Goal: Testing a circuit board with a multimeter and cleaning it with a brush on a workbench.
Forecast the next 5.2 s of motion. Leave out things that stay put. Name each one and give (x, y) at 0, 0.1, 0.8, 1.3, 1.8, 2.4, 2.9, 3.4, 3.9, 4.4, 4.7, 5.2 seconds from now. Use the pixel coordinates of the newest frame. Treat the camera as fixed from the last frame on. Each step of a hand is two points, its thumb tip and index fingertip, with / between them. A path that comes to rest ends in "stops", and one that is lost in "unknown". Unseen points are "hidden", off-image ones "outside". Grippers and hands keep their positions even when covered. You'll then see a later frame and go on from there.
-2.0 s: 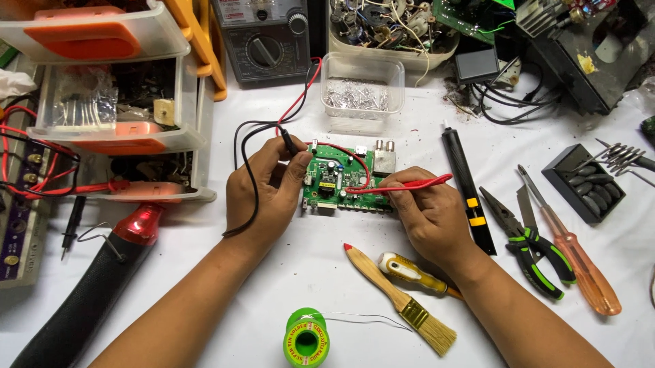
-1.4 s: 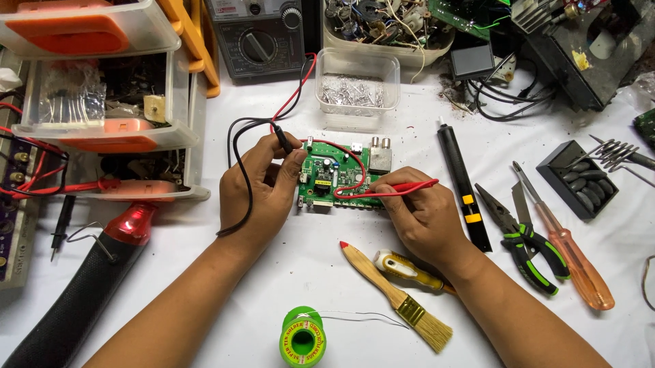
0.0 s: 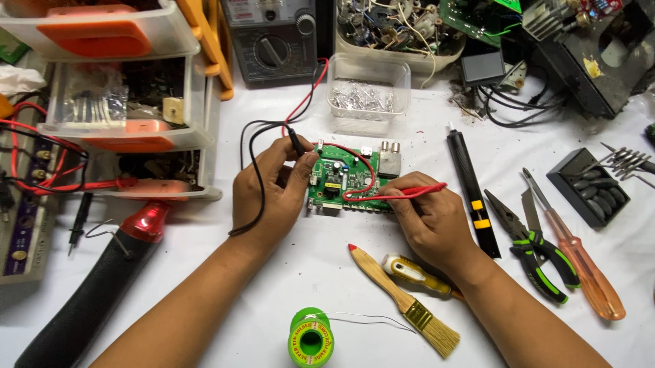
red multimeter probe: (412, 191) (413, 191) (418, 187) (420, 189) (432, 180) (424, 189) (427, 188) (429, 187) (431, 185) stops
right hand: (391, 188)/(381, 194) (392, 187)/(381, 192) (398, 185)/(384, 191) (401, 186)/(384, 191) (425, 173)/(407, 181) (406, 190)/(392, 192) (407, 188)/(393, 189) (413, 186)/(399, 188) (417, 183)/(402, 189) (412, 180)/(395, 186) (411, 180)/(395, 185) (417, 182)/(404, 185)

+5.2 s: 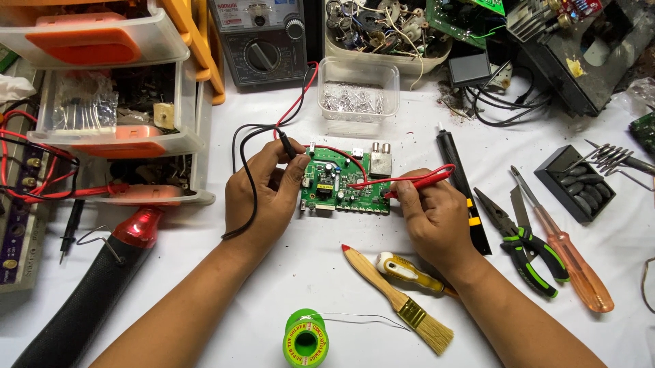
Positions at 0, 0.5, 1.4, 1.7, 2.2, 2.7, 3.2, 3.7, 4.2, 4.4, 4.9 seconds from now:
black multimeter probe: (288, 146) (287, 146) (287, 146) (287, 146) (287, 145) (288, 145) (288, 146) (287, 145) (276, 145) (274, 137) (282, 120)
left hand: (303, 156)/(301, 153) (304, 156)/(302, 153) (303, 156)/(301, 154) (303, 155)/(301, 152) (304, 156)/(302, 154) (304, 158)/(302, 154) (304, 157)/(302, 154) (304, 157)/(302, 154) (297, 149)/(295, 143) (293, 139)/(292, 131) (299, 124)/(295, 114)
right hand: (408, 182)/(395, 185) (413, 181)/(399, 187) (404, 173)/(392, 171) (408, 171)/(396, 173) (406, 172)/(394, 173) (414, 168)/(401, 168) (413, 166)/(400, 168) (417, 169)/(402, 173) (411, 170)/(396, 173) (410, 170)/(395, 173) (407, 169)/(396, 167)

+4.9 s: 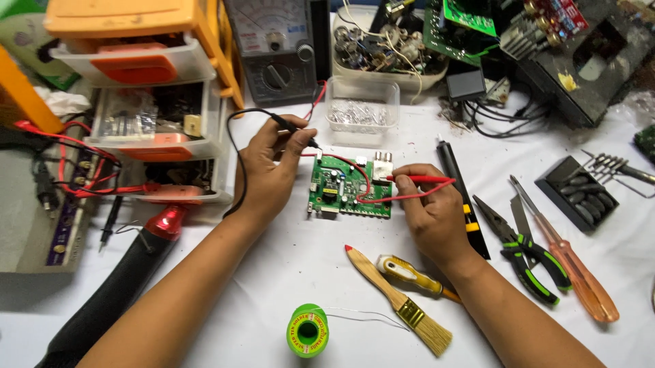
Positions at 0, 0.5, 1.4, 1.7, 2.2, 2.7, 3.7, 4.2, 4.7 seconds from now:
black multimeter probe: (292, 129) (292, 132) (305, 139) (310, 142) stops
left hand: (306, 132)/(304, 124) (309, 138)/(307, 130) (317, 147)/(321, 143) (320, 150)/(324, 145) stops

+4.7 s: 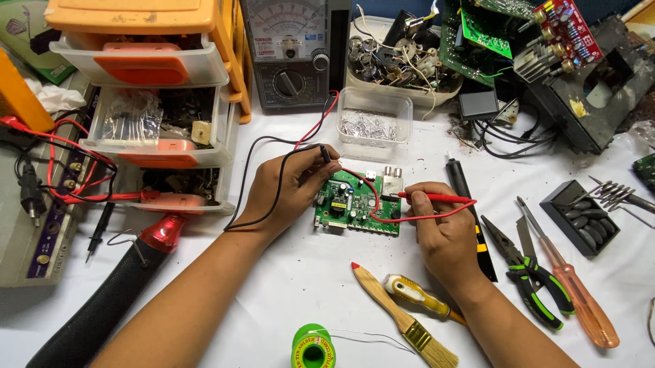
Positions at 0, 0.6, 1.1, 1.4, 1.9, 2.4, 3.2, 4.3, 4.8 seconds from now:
right hand: (419, 192)/(405, 191) (420, 192)/(406, 191) (419, 189)/(407, 189) (429, 194)/(414, 196) (432, 194)/(419, 197) (423, 191)/(416, 195) (428, 192)/(415, 194) (414, 208)/(400, 210) (417, 206)/(404, 210)

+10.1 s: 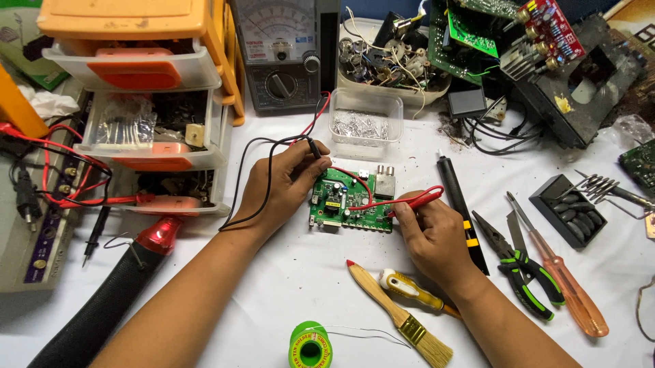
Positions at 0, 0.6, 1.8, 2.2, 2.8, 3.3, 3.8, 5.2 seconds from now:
right hand: (404, 206)/(397, 203) (398, 201)/(390, 205) (397, 205)/(390, 209) (399, 203)/(391, 205) (397, 203)/(392, 204) (400, 199)/(391, 203) (403, 205)/(395, 198) (395, 210)/(386, 212)

